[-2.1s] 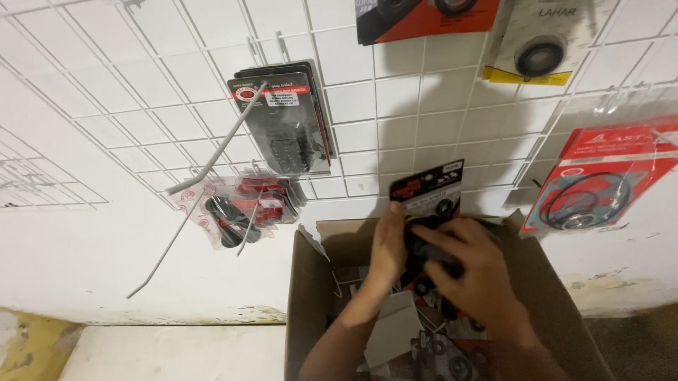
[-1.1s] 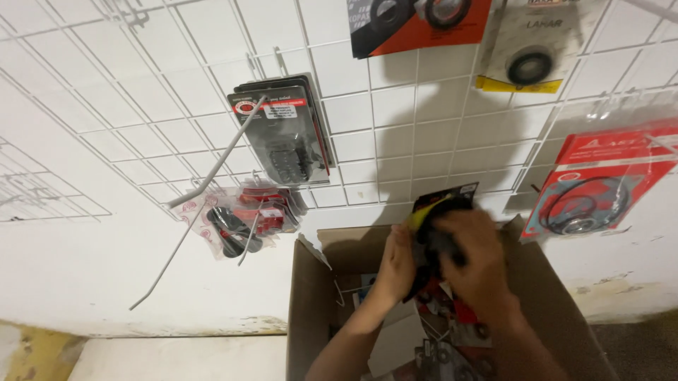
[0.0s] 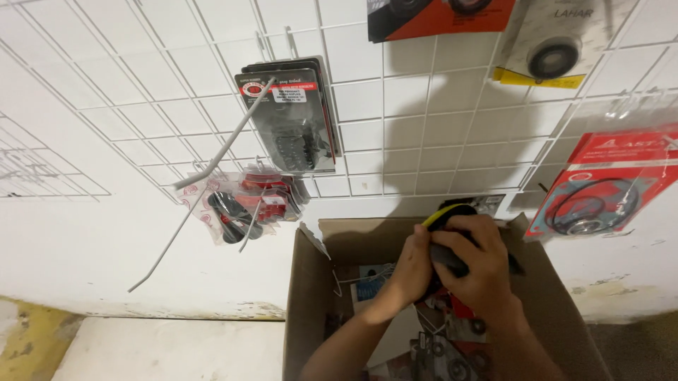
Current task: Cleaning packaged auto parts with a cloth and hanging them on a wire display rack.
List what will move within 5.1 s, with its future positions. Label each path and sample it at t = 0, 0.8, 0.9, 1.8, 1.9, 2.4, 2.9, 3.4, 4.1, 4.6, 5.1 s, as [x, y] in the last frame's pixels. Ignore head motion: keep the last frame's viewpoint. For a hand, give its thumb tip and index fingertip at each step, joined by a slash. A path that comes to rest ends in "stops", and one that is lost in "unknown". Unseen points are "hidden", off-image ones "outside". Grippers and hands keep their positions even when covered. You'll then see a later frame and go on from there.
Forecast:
black and orange oil seal blister pack with white back: [458, 235] [460, 235] [456, 240] [453, 240] [457, 245] [456, 253] [420, 220] [423, 222] [414, 212] [422, 214] [430, 214]
gray and yellow cleaning cloth: [450, 241] [458, 236] [458, 236] [494, 221] [474, 233] [472, 229] [474, 239] [499, 239] [439, 250] [428, 267] [423, 224]
left hand: [426, 221]/[452, 231] [437, 238]/[438, 260] [425, 225]/[450, 229] [416, 221]/[420, 261] [436, 226]/[457, 207] [441, 229]/[458, 215] [380, 192]/[399, 172] [378, 204]/[403, 213] [409, 223]/[407, 187] [399, 246]/[432, 201] [416, 266]/[419, 229]
right hand: [436, 251]/[429, 238] [444, 253]/[445, 231] [452, 245]/[447, 226] [485, 219]/[488, 206] [470, 238]/[473, 218] [454, 240]/[453, 223] [460, 244]/[459, 226] [511, 213]/[500, 197] [435, 255]/[439, 222] [417, 292]/[415, 265] [418, 264]/[412, 225]

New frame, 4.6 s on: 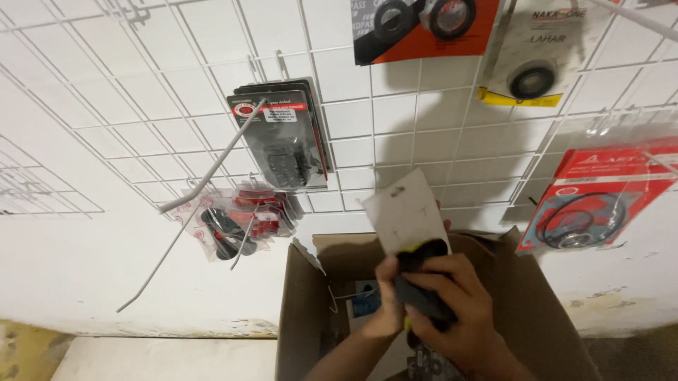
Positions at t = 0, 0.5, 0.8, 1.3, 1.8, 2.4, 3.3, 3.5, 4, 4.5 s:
black and orange oil seal blister pack with white back: [415, 230] [424, 230] [430, 237] [426, 231] [424, 231] [425, 246] [427, 235] [421, 244] [411, 237] [403, 233]
gray and yellow cleaning cloth: [422, 284] [416, 241] [414, 239] [400, 246] [416, 236] [451, 216] [419, 225] [446, 208] [438, 216] [437, 241]
left hand: [393, 262]/[425, 217] [411, 282]/[413, 245] [402, 255]/[440, 236] [389, 249]/[427, 226] [391, 242]/[410, 222] [400, 254]/[442, 237] [398, 253]/[417, 226] [396, 249]/[432, 233] [390, 241]/[422, 225] [368, 219]/[407, 205]
right hand: [411, 308]/[409, 281] [412, 280]/[405, 242] [408, 276]/[404, 233] [397, 283]/[388, 251] [411, 261]/[411, 236] [439, 240]/[443, 216] [415, 261]/[411, 232] [444, 228]/[446, 203] [436, 240]/[439, 205] [449, 269]/[441, 235]

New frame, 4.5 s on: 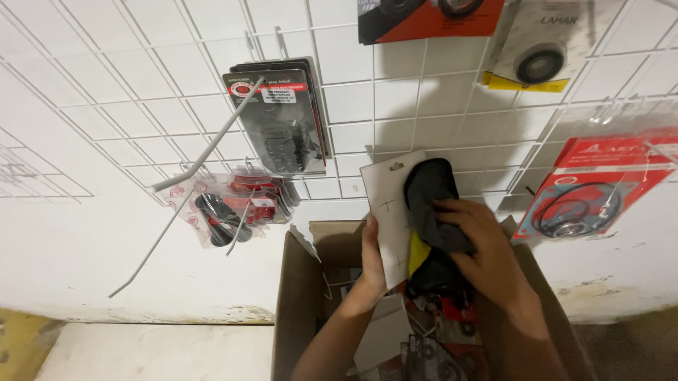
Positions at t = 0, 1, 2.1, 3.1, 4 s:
black and orange oil seal blister pack with white back: [400, 217] [411, 165] [404, 226] [396, 225] [401, 228]
gray and yellow cleaning cloth: [434, 224] [402, 230] [426, 225] [387, 256] [404, 222]
left hand: [365, 202]/[404, 189] [388, 191]/[434, 188] [357, 214]/[408, 216] [353, 217]/[391, 222] [366, 216]/[401, 217]
right hand: [446, 253]/[438, 218] [381, 258]/[444, 184] [425, 223]/[436, 188] [397, 260]/[386, 251] [416, 235]/[407, 216]

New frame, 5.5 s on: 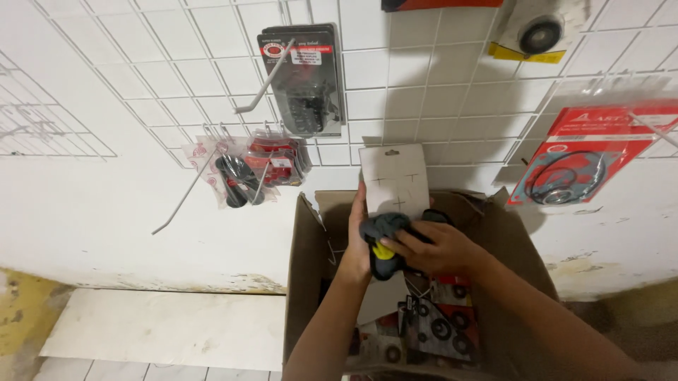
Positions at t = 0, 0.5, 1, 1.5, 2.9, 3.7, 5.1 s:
black and orange oil seal blister pack with white back: [396, 199] [399, 196] [401, 205] [404, 205] [403, 214] [395, 213] [404, 216]
gray and yellow cleaning cloth: [390, 241] [387, 229] [409, 204] [385, 215] [395, 189] [387, 196] [428, 178]
left hand: [354, 176]/[402, 200] [356, 189]/[391, 203] [361, 186]/[400, 189] [368, 199]/[387, 196] [365, 196]/[395, 189] [351, 197]/[386, 190] [366, 198]/[398, 200]
right hand: [403, 249]/[382, 242] [402, 238]/[391, 231] [421, 214]/[409, 191] [399, 236]/[384, 210] [406, 206]/[388, 183] [400, 217]/[384, 192] [432, 197]/[422, 161]

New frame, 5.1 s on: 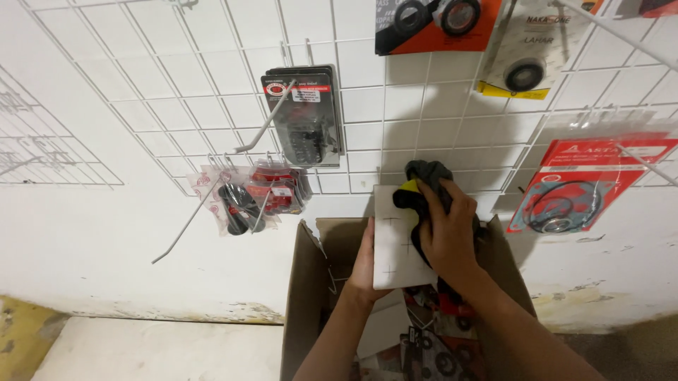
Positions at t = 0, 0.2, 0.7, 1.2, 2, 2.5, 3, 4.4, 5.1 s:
black and orange oil seal blister pack with white back: [404, 236] [403, 231] [394, 227] [393, 225] [404, 229] [405, 228] [406, 232] [395, 228] [393, 220]
gray and yellow cleaning cloth: [426, 199] [374, 246] [366, 269] [368, 260] [377, 246] [373, 248] [392, 214] [421, 201] [373, 262]
left hand: [366, 218]/[397, 221] [365, 220]/[392, 222] [364, 221]/[376, 227] [353, 206]/[390, 214] [351, 214]/[389, 218] [352, 215]/[391, 217] [355, 215]/[394, 215] [355, 215]/[386, 221] [353, 217]/[373, 227]
right hand: [430, 217]/[419, 182] [389, 261]/[365, 243] [376, 278]/[355, 270] [374, 266]/[359, 260] [379, 258]/[356, 244] [386, 262]/[364, 251] [401, 233]/[382, 215] [425, 215]/[410, 186] [380, 270]/[365, 260]

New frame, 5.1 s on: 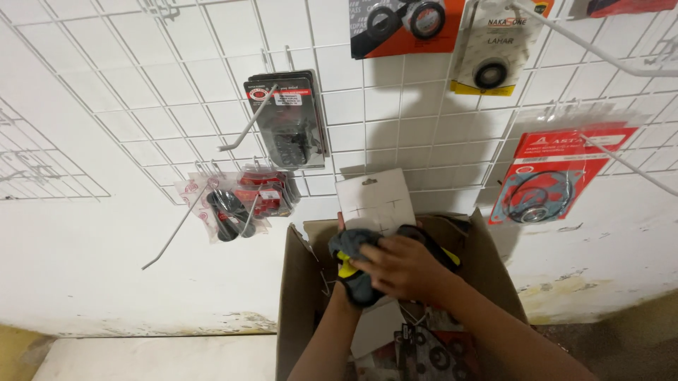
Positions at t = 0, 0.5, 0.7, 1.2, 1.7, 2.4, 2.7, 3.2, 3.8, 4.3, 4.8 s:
black and orange oil seal blister pack with white back: [379, 220] [379, 217] [378, 225] [374, 223] [385, 223] [400, 228] [406, 218] [403, 212] [403, 216] [391, 216] [386, 215]
gray and yellow cleaning cloth: [362, 262] [374, 245] [384, 236] [388, 260] [364, 245] [413, 208] [436, 204] [393, 215] [434, 189] [405, 207] [405, 204]
left hand: [341, 219]/[360, 228] [391, 295]/[343, 215] [334, 216]/[373, 214] [336, 216]/[353, 241] [339, 211]/[378, 213] [392, 227]/[377, 196] [398, 221]/[391, 211] [385, 232]/[385, 205] [395, 227]/[390, 214] [362, 215]/[369, 201] [348, 208]/[352, 202]
right hand: [370, 271]/[354, 261] [377, 255]/[379, 249] [398, 245]/[388, 244] [388, 284]/[389, 289] [374, 257]/[364, 248] [398, 202]/[414, 179] [424, 186]/[461, 164] [402, 227]/[381, 213] [435, 199]/[422, 173] [411, 207]/[391, 199] [412, 216]/[397, 202]

